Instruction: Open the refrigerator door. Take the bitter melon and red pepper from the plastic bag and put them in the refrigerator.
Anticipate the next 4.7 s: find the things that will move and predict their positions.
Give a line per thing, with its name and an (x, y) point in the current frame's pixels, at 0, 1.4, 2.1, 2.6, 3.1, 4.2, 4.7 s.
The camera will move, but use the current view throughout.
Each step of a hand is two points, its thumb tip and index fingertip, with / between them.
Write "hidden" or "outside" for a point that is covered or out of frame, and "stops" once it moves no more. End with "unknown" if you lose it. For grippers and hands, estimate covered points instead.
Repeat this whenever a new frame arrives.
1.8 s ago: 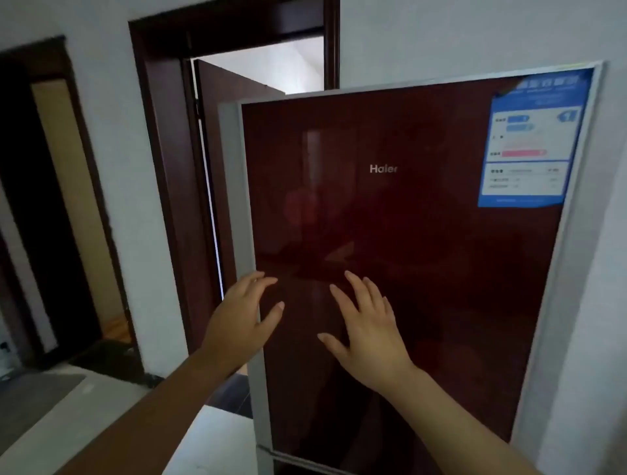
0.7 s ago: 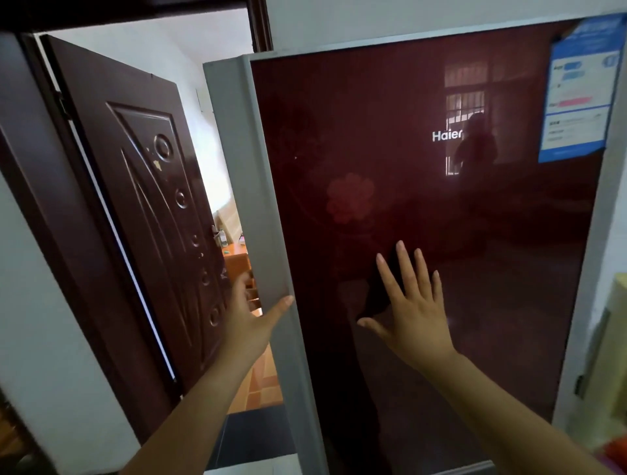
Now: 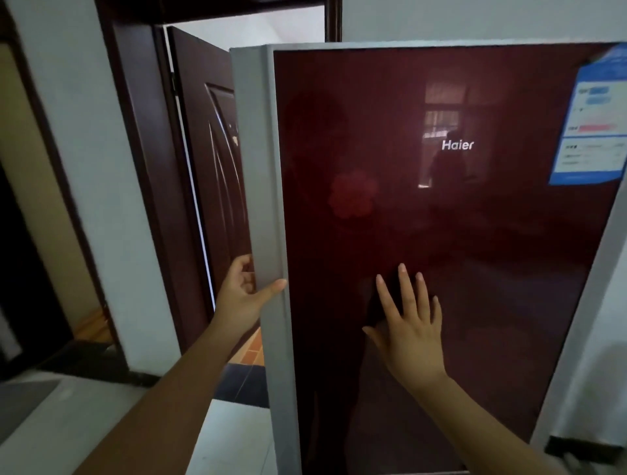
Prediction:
dark red upper refrigerator door: (426, 264) outside outside outside outside outside outside

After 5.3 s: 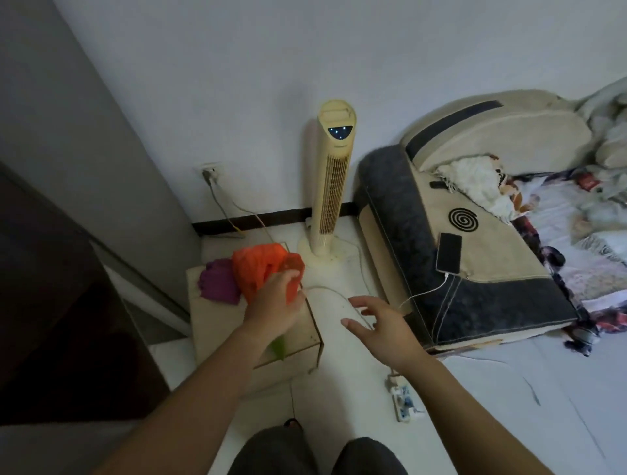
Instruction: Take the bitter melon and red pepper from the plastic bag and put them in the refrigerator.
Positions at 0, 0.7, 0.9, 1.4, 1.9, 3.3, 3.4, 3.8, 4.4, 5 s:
orange-red plastic bag: (265, 268) (265, 268) (270, 273) (266, 282) (259, 292) (260, 290) (260, 290) (259, 288) stops
long green bitter melon: (278, 347) (278, 347) (278, 347) (278, 347) (278, 347) (278, 347) (278, 347) (278, 347) (276, 335) (263, 338)
left hand: (305, 287)/(299, 268) (253, 267)/(243, 262) (260, 259)/(246, 250) (258, 271)/(248, 259) (234, 292)/(222, 281) (246, 327)/(231, 310) (246, 327)/(229, 313) (246, 326)/(233, 311) (279, 329)/(263, 318) (276, 330)/(253, 319)
right hand: (342, 319)/(348, 298) (288, 263)/(286, 251) (275, 259)/(274, 249) (266, 258)/(263, 250) (264, 272)/(259, 262) (282, 316)/(277, 297) (293, 318)/(285, 297) (278, 316)/(273, 298) (292, 311)/(288, 299) (289, 308)/(284, 296)

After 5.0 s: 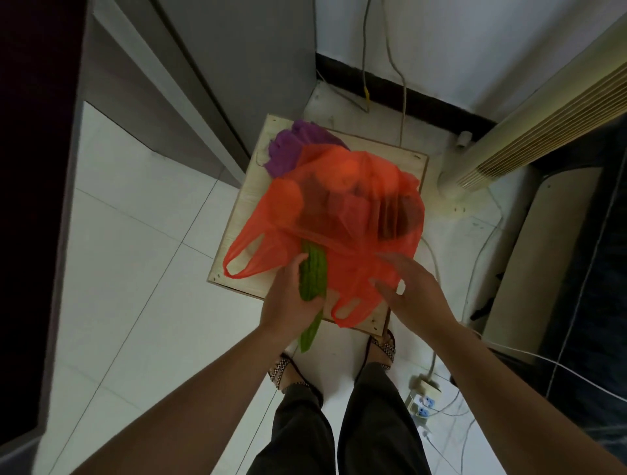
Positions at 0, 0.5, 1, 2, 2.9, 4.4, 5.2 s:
orange-red plastic bag: (338, 220) (339, 210) (339, 210) (339, 210) (343, 217) (323, 216) (320, 202)
long green bitter melon: (312, 274) (277, 266) (276, 256) (324, 222) (292, 231) (386, 230) (370, 211)
red bell pepper: (348, 212) (348, 212) (348, 212) (348, 212) (348, 212) (348, 212) (334, 237)
left hand: (332, 297)/(311, 254) (274, 260)/(273, 232) (229, 214)/(251, 220) (312, 251)/(307, 226) (292, 237)/(285, 225) (327, 267)/(320, 248) (353, 242)/(324, 230)
right hand: (372, 279)/(376, 252) (316, 268)/(317, 230) (299, 264)/(293, 222) (358, 220)/(364, 202) (372, 230)/(389, 202) (377, 235)/(395, 199) (364, 219)/(377, 181)

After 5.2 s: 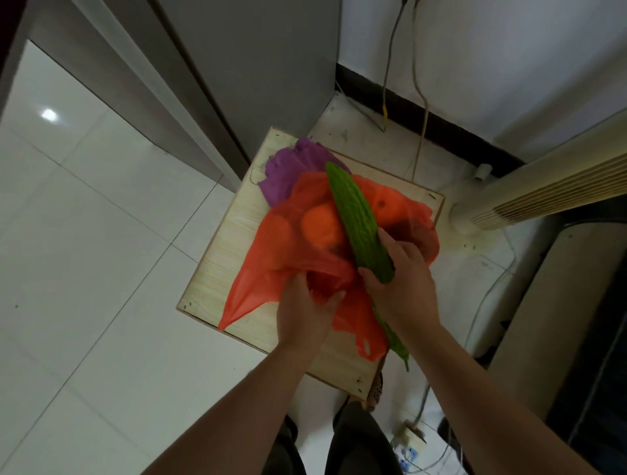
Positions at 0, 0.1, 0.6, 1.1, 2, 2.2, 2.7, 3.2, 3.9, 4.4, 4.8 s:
orange-red plastic bag: (313, 240) (313, 241) (329, 275) (329, 275) (329, 275) (329, 275) (329, 275) (329, 275) hidden hidden hidden
long green bitter melon: (370, 255) (373, 259) (391, 380) hidden hidden hidden hidden hidden hidden hidden hidden
red bell pepper: (325, 281) (323, 283) (264, 343) hidden hidden hidden hidden hidden hidden hidden hidden
left hand: (346, 291)/(316, 269) (342, 294)/(314, 270) (289, 373)/(244, 295) unknown
right hand: (362, 266)/(383, 224) (365, 269)/(387, 227) (378, 385)/(402, 304) unknown

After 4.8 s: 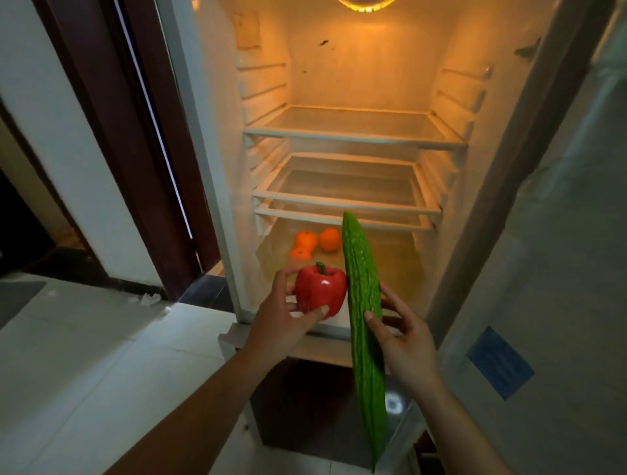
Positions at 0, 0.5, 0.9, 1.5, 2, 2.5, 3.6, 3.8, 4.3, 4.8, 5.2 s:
long green bitter melon: (365, 328) (327, 218) (348, 161) (397, 82) (385, 82) (383, 87) (385, 81) (391, 84) (399, 80) stops
red bell pepper: (320, 290) (285, 182) (305, 117) (354, 53) (352, 74) (348, 76) (346, 69) (354, 70) (369, 72) (375, 76) (381, 76)
left hand: (330, 310)/(308, 269) (315, 232)/(302, 194) (335, 178)/(320, 136) (376, 107)/(370, 62) (378, 122)/(368, 83) (374, 118)/(367, 81) (373, 117)/(360, 82) (379, 115)/(368, 79) (388, 114)/(387, 76) (389, 117)/(395, 82) (390, 117)/(397, 79)
right hand: (367, 314)/(376, 282) (358, 236)/(367, 213) (379, 188)/(389, 161) (413, 99)/(426, 77) (396, 115)/(409, 95) (401, 118)/(413, 95) (402, 125)/(413, 101) (413, 121)/(421, 101) (417, 116)/(424, 101) (423, 114)/(427, 97) (412, 120)/(424, 99)

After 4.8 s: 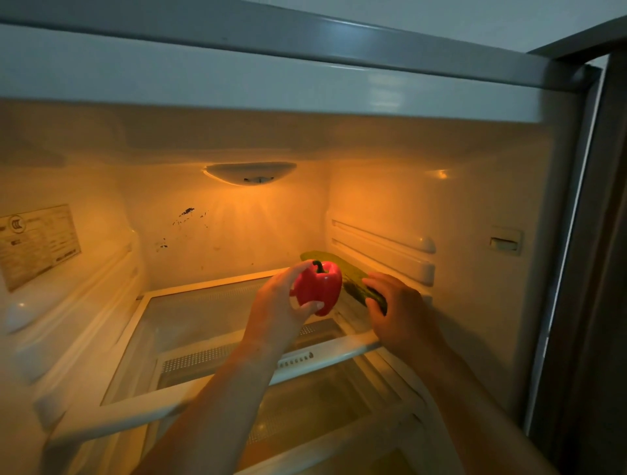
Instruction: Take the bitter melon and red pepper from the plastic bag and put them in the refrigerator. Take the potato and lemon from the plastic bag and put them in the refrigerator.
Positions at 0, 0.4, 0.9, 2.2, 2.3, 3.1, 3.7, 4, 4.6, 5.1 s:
long green bitter melon: (357, 283) (364, 293) (364, 297) hidden hidden hidden hidden hidden hidden hidden
left hand: (323, 306)/(315, 261) (326, 307)/(317, 258) (331, 309)/(309, 256) outside outside unknown
right hand: (367, 296)/(361, 272) (360, 308)/(360, 277) (364, 309)/(364, 279) outside outside unknown

